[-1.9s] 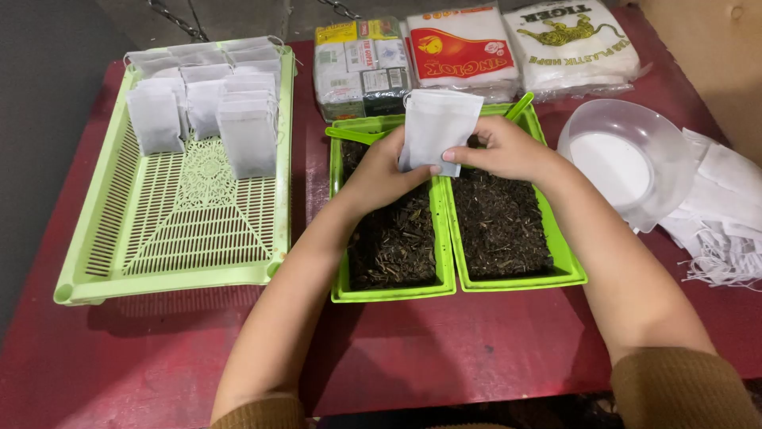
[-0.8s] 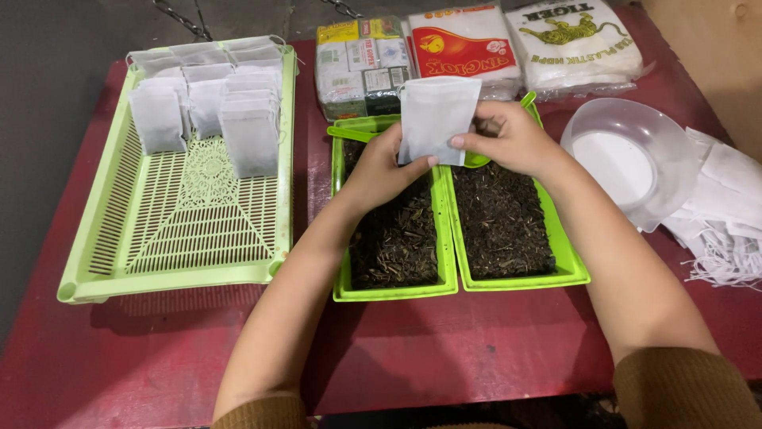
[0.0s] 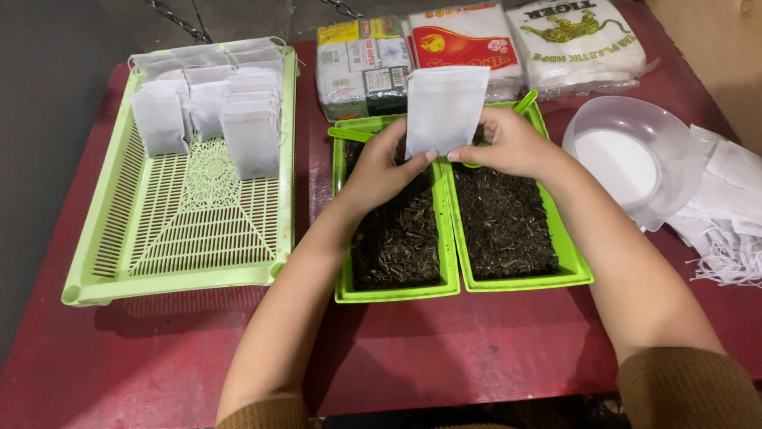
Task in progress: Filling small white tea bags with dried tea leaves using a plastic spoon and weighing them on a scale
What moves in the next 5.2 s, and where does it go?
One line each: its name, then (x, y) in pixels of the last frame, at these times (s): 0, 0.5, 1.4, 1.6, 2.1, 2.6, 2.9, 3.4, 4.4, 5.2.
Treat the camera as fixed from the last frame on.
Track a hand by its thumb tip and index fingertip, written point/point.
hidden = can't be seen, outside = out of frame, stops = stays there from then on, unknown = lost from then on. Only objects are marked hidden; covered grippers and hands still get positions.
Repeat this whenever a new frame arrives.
left hand: (432, 151)/(433, 124) (437, 150)/(427, 136) (437, 149)/(431, 130) (436, 145)/(434, 132) (438, 151)/(431, 127) (436, 149)/(429, 123) (438, 154)/(433, 127) (439, 158)/(436, 133) (437, 154)/(436, 135) (438, 153)/(438, 141)
right hand: (448, 157)/(438, 127) (454, 151)/(448, 121) (451, 153)/(445, 139) (451, 154)/(442, 137) (453, 150)/(444, 132) (454, 154)/(445, 137) (455, 154)/(446, 140) (454, 156)/(444, 137) (451, 157)/(439, 133) (448, 161)/(436, 142)

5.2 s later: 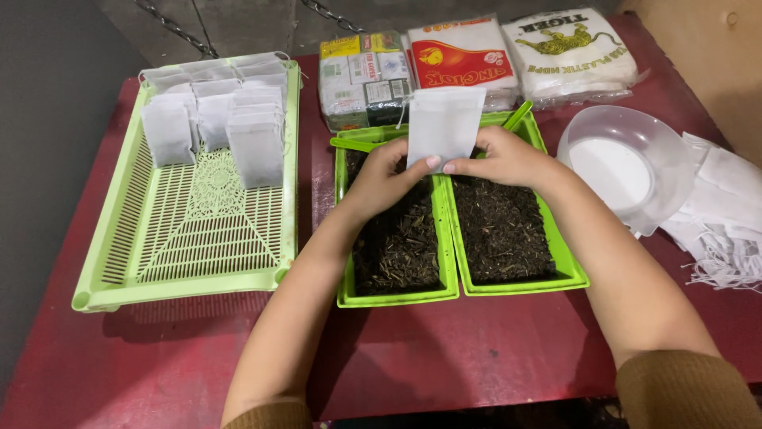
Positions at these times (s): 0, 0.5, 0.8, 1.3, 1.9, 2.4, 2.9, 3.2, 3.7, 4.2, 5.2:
white filled tea bag: (443, 127) (442, 130) (455, 131) (535, 118) (632, 139) (618, 139) (613, 133) (613, 133) (613, 133) (606, 138) (474, 180)
left hand: (437, 161)/(437, 150) (438, 177)/(436, 152) (444, 180)/(440, 163) (497, 150)/(488, 144) (599, 154)/(587, 147) (592, 134)/(593, 101) (585, 138)/(590, 101) (590, 139)/(593, 104) (590, 144)/(596, 107) (575, 148)/(580, 114) (467, 170)/(464, 160)
right hand: (447, 169)/(435, 151) (447, 168)/(435, 153) (462, 169)/(447, 154) (547, 154)/(532, 124) (645, 155)/(629, 140) (664, 131)/(660, 117) (699, 105)/(708, 87) (690, 108)/(698, 90) (662, 114)/(659, 98) (623, 131)/(628, 122) (482, 163)/(492, 156)

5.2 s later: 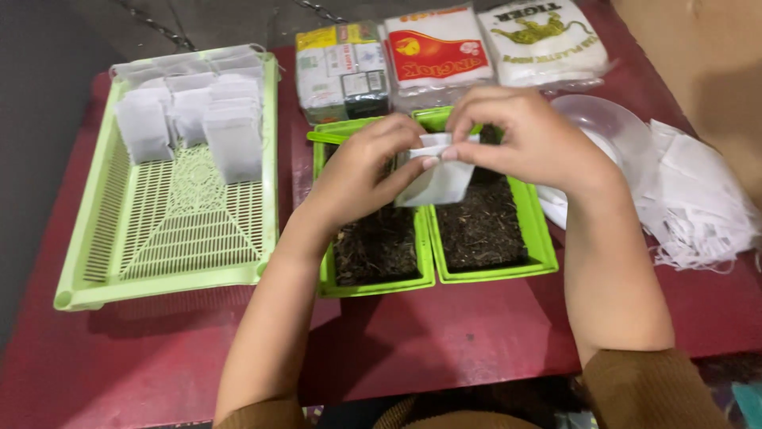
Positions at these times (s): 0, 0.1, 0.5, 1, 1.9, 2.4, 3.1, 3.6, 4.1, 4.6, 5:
white filled tea bag: (436, 173) (422, 178) (412, 176) (354, 201) (209, 166) (225, 161) (228, 159) (232, 155) stops
white drawstring tea bag: hidden hidden hidden hidden hidden hidden hidden hidden hidden (697, 181) (685, 171)
left hand: (432, 162)/(429, 152) (422, 164)/(415, 163) (404, 171)/(386, 177) (357, 181)/(347, 180) (185, 154)/(199, 149) (196, 160)/(215, 137) (209, 166)/(198, 121) (262, 151)/(241, 98) (539, 209)/(565, 175) (669, 171)/(703, 167) (640, 157)/(675, 148)
right hand: (447, 155)/(457, 148) (439, 163)/(450, 156) (438, 172)/(440, 165) (403, 192)/(399, 180) (230, 143)/(231, 143) (247, 132)/(244, 135) (250, 129)/(238, 121) (361, 113)/(353, 107) (677, 132)/(667, 125) (702, 186)/(691, 176) (707, 164)/(701, 156)

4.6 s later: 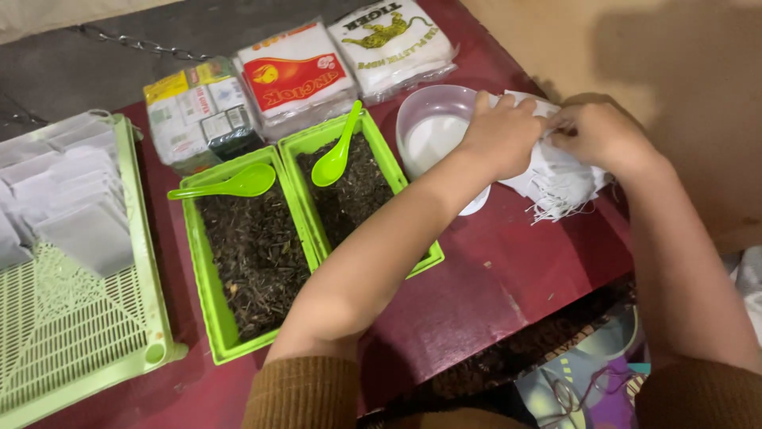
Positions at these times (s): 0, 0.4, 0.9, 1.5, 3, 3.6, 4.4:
white drawstring tea bag: (550, 137) (536, 132) (456, 103) (232, 224) (265, 230) (269, 217) (268, 220)
left hand: (520, 138)/(545, 125) (494, 132)/(520, 114) (438, 99)/(437, 90) (220, 224)/(208, 215) (246, 237)/(230, 241) (241, 236)/(238, 223) (240, 231)/(240, 219)
right hand: (555, 140)/(544, 133) (547, 123)/(542, 116) (488, 96)/(482, 77) (270, 193)/(271, 192) (282, 229)/(274, 222) (283, 223)/(282, 215) (286, 224)/(296, 211)

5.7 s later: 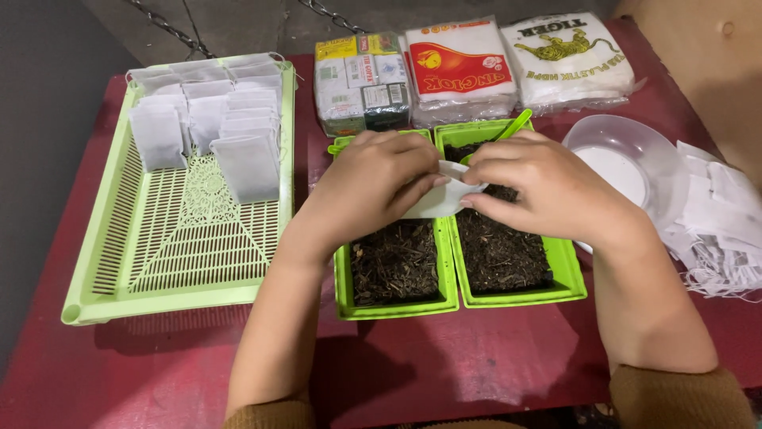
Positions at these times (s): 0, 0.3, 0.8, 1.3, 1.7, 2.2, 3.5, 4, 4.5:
white drawstring tea bag: (441, 194) (443, 178) (447, 174) (448, 169) (448, 168) (441, 179) (457, 184) (434, 171) (435, 174)
green plastic spoon: (508, 131) (508, 131) (508, 131) (508, 131) (508, 131) (508, 131) (508, 131) (492, 160) (490, 161)
left hand: (441, 182)/(433, 176) (450, 194)/(450, 121) (438, 215)/(458, 141) (443, 207)/(457, 140) (438, 200)/(449, 149) (439, 181)/(454, 131) (466, 221)/(476, 131) (442, 192)/(453, 152) (445, 193)/(457, 158)
right hand: (469, 201)/(468, 188) (469, 201)/(478, 192) (472, 191)/(478, 184) (473, 187)/(482, 181) (472, 185)/(476, 181) (471, 192)/(477, 183) (465, 188)/(467, 179) (501, 136)/(492, 130) (511, 166)/(502, 147)

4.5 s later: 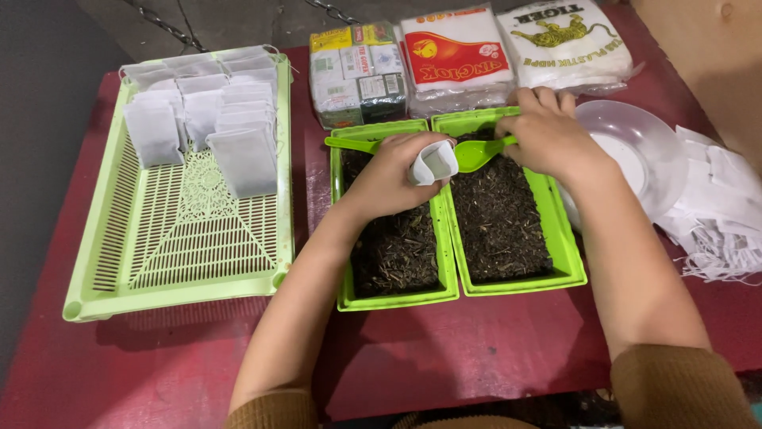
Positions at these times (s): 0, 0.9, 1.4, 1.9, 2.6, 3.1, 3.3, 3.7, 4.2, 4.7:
green plastic spoon: (488, 149) (490, 152) (477, 126) (484, 140) (489, 156) (517, 131) (521, 123) (493, 120) (477, 122) (465, 125)
left hand: (444, 183)/(455, 147) (443, 187)/(452, 143) (442, 186)/(453, 144) (442, 187)/(451, 146) (440, 189)/(451, 151) (439, 191)/(449, 151) (441, 189)/(450, 151) (448, 185)/(443, 157) (449, 176)/(449, 141) (447, 172)/(444, 126)
right hand: (510, 154)/(500, 136) (490, 138)/(484, 133) (487, 124)/(479, 119) (491, 131)/(483, 129) (490, 140)/(485, 149) (536, 90)/(524, 110) (544, 79)/(528, 99) (523, 80)/(504, 100) (501, 107)/(487, 110) (489, 133)/(474, 122)

